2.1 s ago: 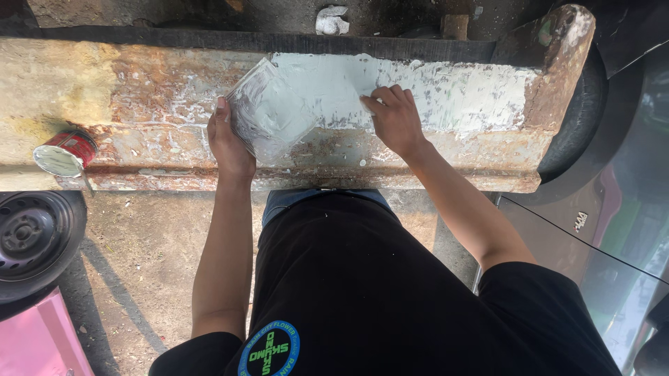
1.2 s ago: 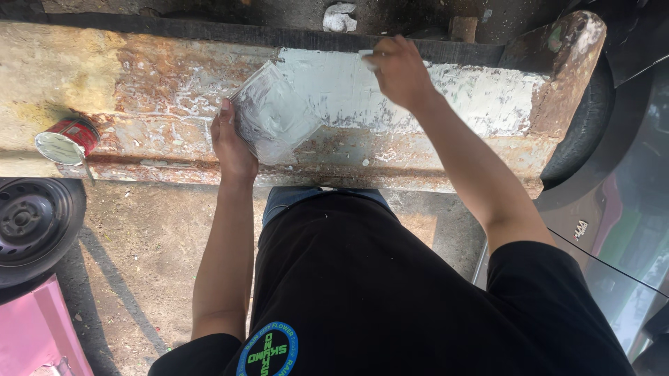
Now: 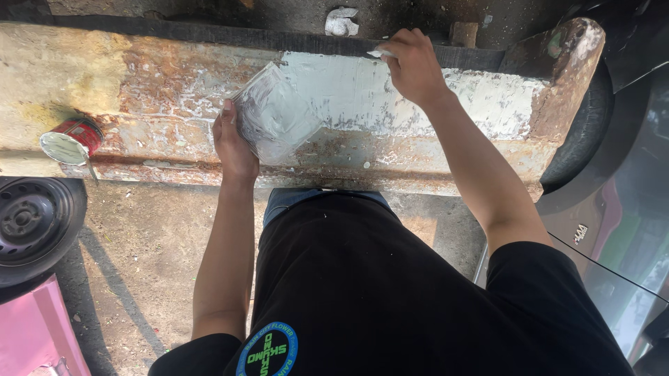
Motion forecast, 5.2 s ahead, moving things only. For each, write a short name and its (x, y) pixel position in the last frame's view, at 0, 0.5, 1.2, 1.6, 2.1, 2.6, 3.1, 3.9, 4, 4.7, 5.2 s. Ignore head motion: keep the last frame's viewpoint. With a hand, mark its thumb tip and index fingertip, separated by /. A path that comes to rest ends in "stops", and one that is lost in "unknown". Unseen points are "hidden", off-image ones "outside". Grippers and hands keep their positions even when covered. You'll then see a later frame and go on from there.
clear square plastic putty palette: (276, 112) (273, 111) (273, 110) (266, 114) (253, 108) (248, 104) (250, 109) (274, 113) (275, 113) (279, 113) (281, 115)
small putty spreader: (379, 53) (391, 67) (384, 66) (381, 58) (365, 143) (419, 114) (344, 112) (328, 123) (326, 124) (328, 122) (345, 111)
left hand: (225, 102)/(245, 97) (222, 101)/(242, 96) (225, 99)/(243, 93) (215, 103)/(238, 96) (199, 103)/(220, 92) (193, 95)/(216, 87) (198, 96)/(220, 89) (234, 92)/(259, 98) (236, 90)/(260, 96) (253, 115)/(270, 117) (250, 112)/(270, 110)
right hand: (384, 54)/(376, 48) (399, 84)/(386, 68) (390, 87)/(377, 69) (387, 74)/(375, 56) (373, 159)/(360, 145) (418, 120)/(417, 105) (343, 117)/(340, 102) (331, 123)/(327, 111) (328, 123)/(325, 112) (329, 124)/(327, 118) (352, 113)/(350, 107)

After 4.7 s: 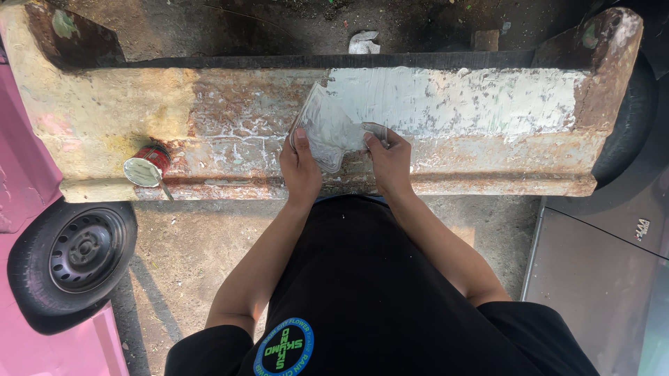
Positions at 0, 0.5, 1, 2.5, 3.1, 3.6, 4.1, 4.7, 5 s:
clear square plastic putty palette: (322, 127) (323, 130) (333, 142) (332, 149) (340, 146) (344, 144) (336, 143) (322, 137) (319, 130)
small putty spreader: (365, 134) (381, 122) (369, 129) (412, 89) (404, 74) (420, 116) (409, 162) (413, 144) (415, 105)
left hand: (300, 131)/(313, 133) (296, 129)/(311, 127) (306, 132)/(322, 135) (310, 131)/(318, 143) (313, 133)/(324, 147) (317, 131)/(330, 141) (308, 131)/(320, 142) (293, 130)/(306, 130) (283, 129)/(298, 126)
right hand: (367, 135)/(364, 130) (388, 122)/(386, 117) (371, 131)/(367, 126) (425, 92)/(405, 85) (416, 87)/(400, 76) (429, 127)/(411, 115) (421, 169)/(406, 161) (422, 144)/(405, 140) (421, 117)/(409, 107)

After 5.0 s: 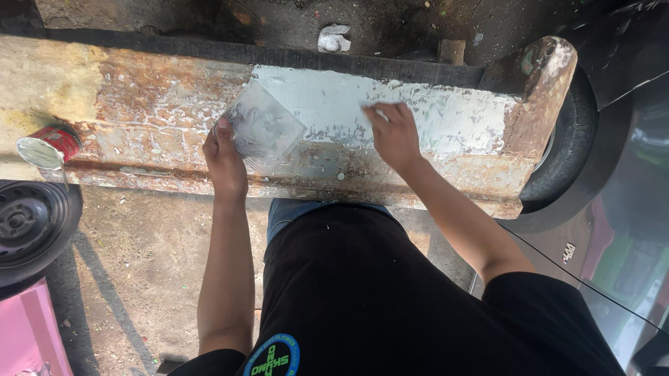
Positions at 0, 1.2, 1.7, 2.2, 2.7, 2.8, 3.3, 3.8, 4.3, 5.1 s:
clear square plastic putty palette: (261, 124) (253, 124) (259, 119) (282, 125) (293, 129) (293, 129) (287, 127) (279, 124) (291, 124) (302, 122)
small putty spreader: (369, 109) (346, 146) (354, 120) (320, 129) (335, 119) (365, 114) (389, 81) (396, 79) (392, 87) (388, 78)
left hand: (219, 120)/(241, 117) (209, 123)/(231, 114) (212, 112)/(239, 112) (254, 122)/(273, 128) (264, 119)/(281, 124) (266, 120)/(281, 122) (257, 114)/(273, 121) (246, 115)/(264, 112) (258, 116)/(275, 116) (267, 111)/(281, 104)
right hand: (375, 121)/(362, 110) (352, 157)/(341, 145) (357, 121)/(356, 111) (321, 130)/(318, 122) (345, 120)/(343, 114) (368, 113)/(366, 107) (394, 88)/(381, 76) (406, 93)/(396, 80) (389, 91)/(385, 80) (386, 82)/(379, 69)

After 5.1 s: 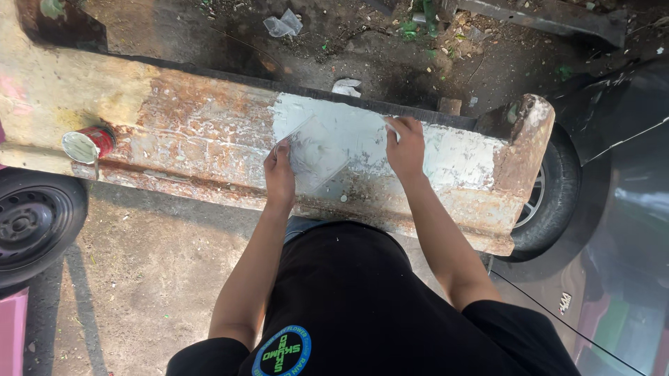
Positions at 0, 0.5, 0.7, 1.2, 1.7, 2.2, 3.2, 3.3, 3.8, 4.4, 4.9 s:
clear square plastic putty palette: (313, 156) (312, 153) (307, 155) (297, 159) (299, 156) (287, 151) (292, 136) (290, 136) (269, 149) stops
small putty spreader: (390, 125) (362, 174) (377, 160) (379, 185) (379, 142) (382, 124) (387, 188) (390, 175) (386, 103) (387, 104) (379, 147)
left hand: (283, 142)/(296, 139) (280, 143)/(294, 140) (277, 144)/(292, 142) (263, 150)/(279, 148) (266, 148)/(282, 146) (252, 143)/(269, 143) (257, 124)/(273, 129) (256, 125)/(272, 131) (236, 139)/(254, 140) (240, 137)/(258, 140) (242, 138)/(260, 139)
right hand: (388, 129)/(383, 117) (367, 177)/(358, 169) (378, 167)/(367, 158) (384, 188)/(373, 181) (383, 150)/(371, 139) (385, 139)/(373, 125) (392, 197)/(380, 181) (394, 184)/(382, 169) (395, 106)/(383, 99) (389, 105)/(383, 98) (385, 156)/(372, 144)

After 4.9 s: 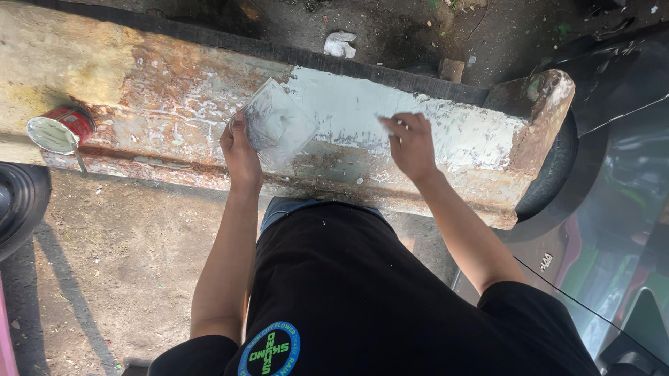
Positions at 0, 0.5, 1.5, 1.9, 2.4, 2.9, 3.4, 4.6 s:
clear square plastic putty palette: (273, 124) (289, 121) (286, 129) (353, 148) (371, 144) (350, 141) (328, 141) (331, 140)
small putty spreader: (386, 121) (376, 160) (411, 130) (401, 145) (394, 140) (434, 108) (402, 137) (423, 102)
left hand: (237, 114)/(255, 113) (250, 107)/(265, 105) (247, 130)/(255, 114) (331, 155)/(332, 140) (360, 153)/(351, 137) (335, 142)/(333, 135) (311, 143)/(315, 136) (312, 141)/(318, 134)
right hand: (391, 131)/(378, 118) (379, 163)/(366, 152) (414, 134)/(414, 121) (408, 146)/(406, 133) (400, 143)/(397, 134) (432, 106)/(433, 97) (406, 142)/(392, 134) (422, 109)/(414, 96)

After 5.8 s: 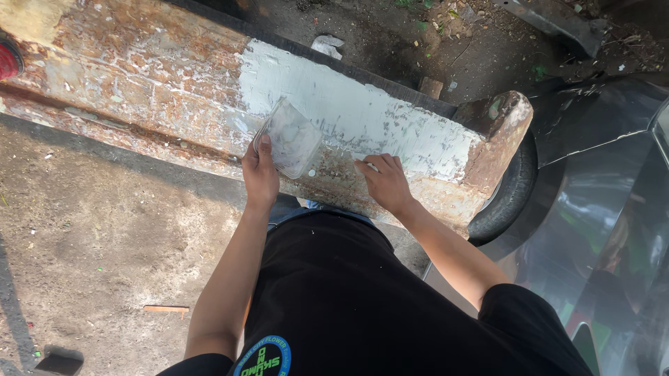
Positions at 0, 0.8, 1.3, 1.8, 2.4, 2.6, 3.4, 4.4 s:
clear square plastic putty palette: (287, 137) (286, 141) (300, 138) (303, 136) (301, 121) (297, 125) (299, 106) (286, 117)
small putty spreader: (364, 165) (393, 107) (360, 162) (383, 86) (380, 87) (364, 118) (363, 148) (378, 152)
left hand: (265, 136)/(273, 129) (261, 140)/(273, 138) (277, 135)/(288, 130) (279, 132)/(289, 131) (279, 115)/(286, 112) (273, 113)/(283, 111) (267, 91)/(280, 90) (256, 95)/(271, 95)
right hand: (368, 166)/(355, 157) (392, 110)/(384, 99) (362, 168)/(351, 159) (385, 87)/(377, 77) (385, 106)/(375, 88) (366, 126)/(354, 113) (363, 153)/(353, 141) (377, 158)/(368, 145)

